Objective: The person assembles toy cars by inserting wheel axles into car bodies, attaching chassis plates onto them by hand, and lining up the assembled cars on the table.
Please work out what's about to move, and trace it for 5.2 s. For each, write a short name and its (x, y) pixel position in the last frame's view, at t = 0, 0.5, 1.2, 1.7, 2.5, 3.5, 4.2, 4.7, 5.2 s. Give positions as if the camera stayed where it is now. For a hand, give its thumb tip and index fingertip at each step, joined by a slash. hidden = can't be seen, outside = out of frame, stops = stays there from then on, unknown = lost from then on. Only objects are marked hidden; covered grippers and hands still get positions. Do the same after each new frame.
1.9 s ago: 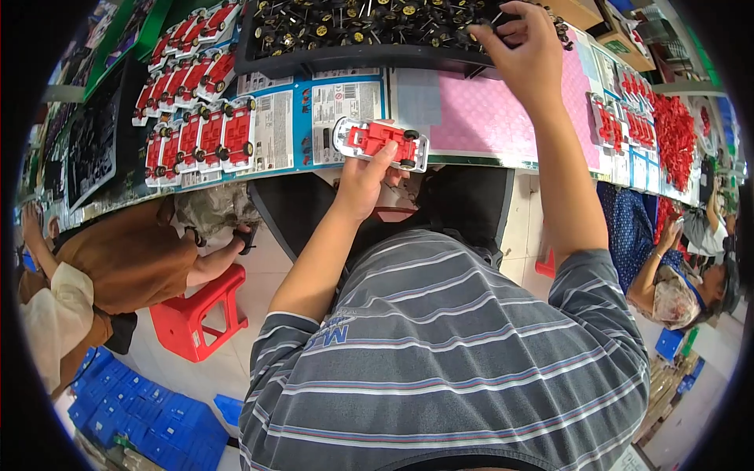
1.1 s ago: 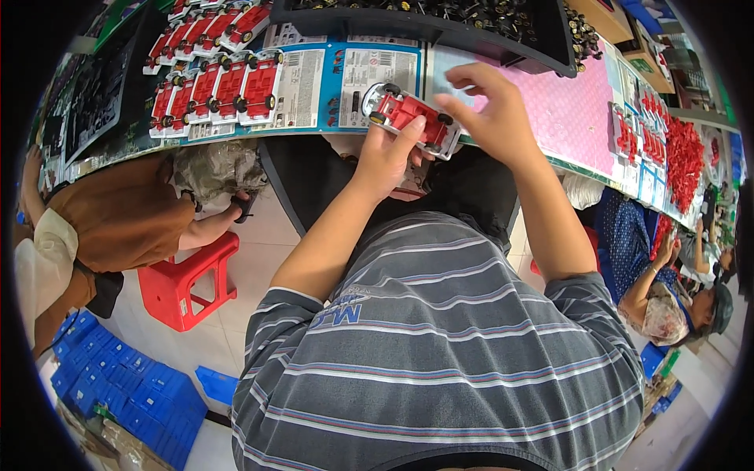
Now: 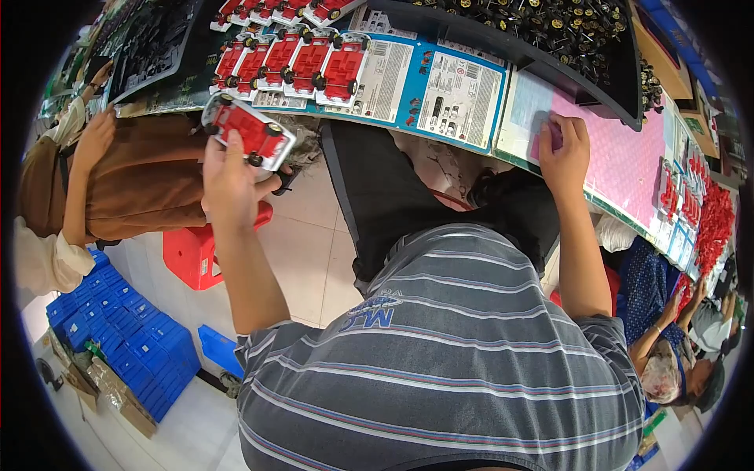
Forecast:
red and white toy car: (249, 131) (370, 113) (397, 83) (366, 72) (312, 65) stops
red and white toy car: (668, 190) (668, 190) (668, 190) (668, 190) (668, 190) (598, 173) (517, 144) (535, 148) (513, 144)
red and white toy car: (342, 68) (342, 68) (342, 68) (329, 65) (280, 62) stops
red and white toy car: (307, 64) (307, 64) (307, 64) (295, 62) (253, 63) stops
red and white toy car: (276, 61) (276, 61) (276, 61) (267, 61) (230, 65) stops
red and white toy car: (249, 64) (249, 64) (249, 64) (240, 65) (215, 70) stops
axle with black wheels: (219, 114) (360, 82) (396, 61) (371, 48) hidden hidden hidden hidden hidden
axle with black wheels: hidden hidden hidden hidden hidden hidden (633, 118) (551, 166) (525, 154)
left hand: (234, 130)/(244, 124) (360, 110)/(366, 99) (401, 105)/(374, 91) (266, 128)/(260, 123) (258, 124)/(256, 125) (552, 186)/(553, 181) (509, 136)/(511, 120) (534, 157)/(528, 126) (513, 149)/(507, 119)

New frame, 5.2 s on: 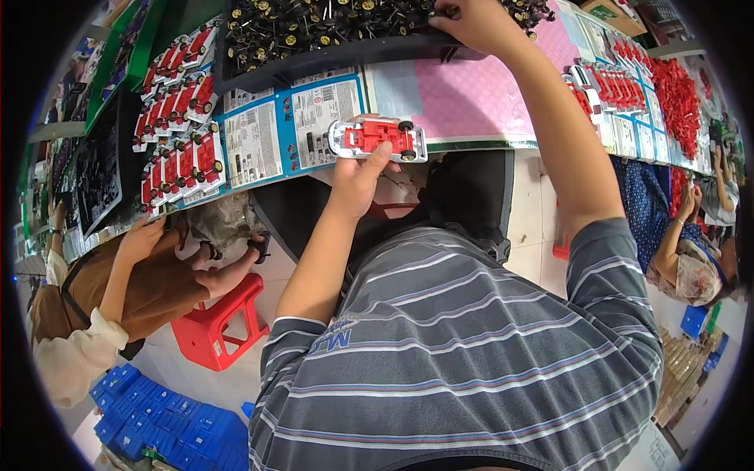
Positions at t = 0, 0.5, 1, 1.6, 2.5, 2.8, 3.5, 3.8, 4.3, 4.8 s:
red and white toy car: (207, 157) (207, 157) (207, 157) (207, 157) (207, 157) (207, 157) (207, 157) (194, 164) stops
red and white toy car: (378, 139) (378, 140) (379, 142) (379, 148) (290, 155) (265, 153) (231, 153) (219, 154) stops
red and white toy car: (187, 162) (187, 162) (187, 162) (187, 162) (187, 162) (187, 162) (187, 162) (175, 172) stops
axle with black wheels: (406, 140) (410, 140) hidden hidden (318, 159) (287, 163) (244, 166) (229, 166) hidden hidden
axle with black wheels: hidden (458, 12) (373, 130) (358, 149) (273, 136) (256, 130) (232, 129) (218, 131) hidden hidden
left hand: (386, 143)/(377, 117) (390, 145)/(382, 116) (402, 161)/(399, 143) (398, 172)/(397, 151) (285, 148)/(292, 141) (260, 149)/(267, 156) (216, 198)/(221, 194) (190, 204)/(188, 204) (264, 199)/(265, 195) (375, 180)/(376, 182)
right hand: (435, 23)/(438, 12) (454, 19)/(467, 12) (374, 157)/(390, 133) (365, 174)/(365, 126) (341, 178)/(333, 143) (299, 174)/(291, 139) (257, 179)/(253, 141) (239, 181)/(243, 150) (481, 121)/(483, 113) (578, 130)/(579, 117)

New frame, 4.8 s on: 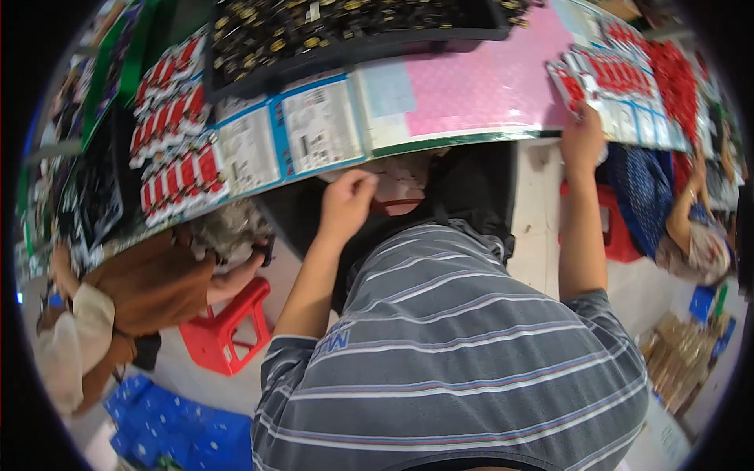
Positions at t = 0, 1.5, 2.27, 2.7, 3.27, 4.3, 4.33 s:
red and white toy car: (569, 91) (330, 211) (399, 161) (373, 170) (362, 174) (382, 184) (382, 184)
axle with black wheels: hidden (519, 22) (425, 158) (403, 163) (394, 166) hidden hidden
left hand: (371, 181)/(372, 183) (333, 205)/(334, 194) (415, 169)/(412, 145) (381, 173)/(380, 147) (370, 178)/(373, 156) (411, 204)/(406, 184) (411, 204)/(407, 184)
right hand: (575, 117)/(576, 104) (514, 21)/(524, 22) (422, 196)/(445, 164) (411, 163)/(423, 130) (419, 8)/outside (362, 180)/(358, 165) (363, 181)/(359, 166)

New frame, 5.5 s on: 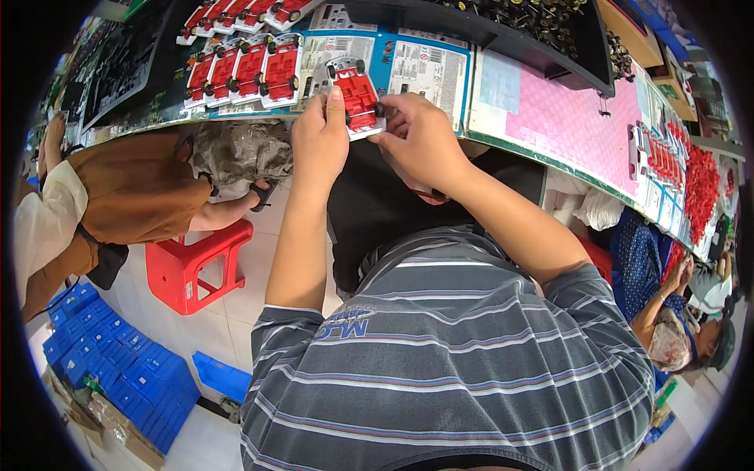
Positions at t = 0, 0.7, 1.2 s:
red and white toy car: (249, 69) (266, 73) (250, 76)
red and white toy car: (280, 69) (285, 73) (265, 76)
red and white toy car: (356, 97) (303, 72) (278, 77)
red and white toy car: (222, 73) (209, 79) (205, 78)
axle with black wheels: (363, 114) (302, 88) (273, 95)
axle with black wheels: (346, 69) (304, 47) (283, 52)
left hand: (335, 91)/(341, 108) (267, 139)/(269, 131) (296, 147)/(303, 140)
right hand: (376, 140)/(381, 105) (311, 109)/(323, 76) (562, 110)/(568, 104)

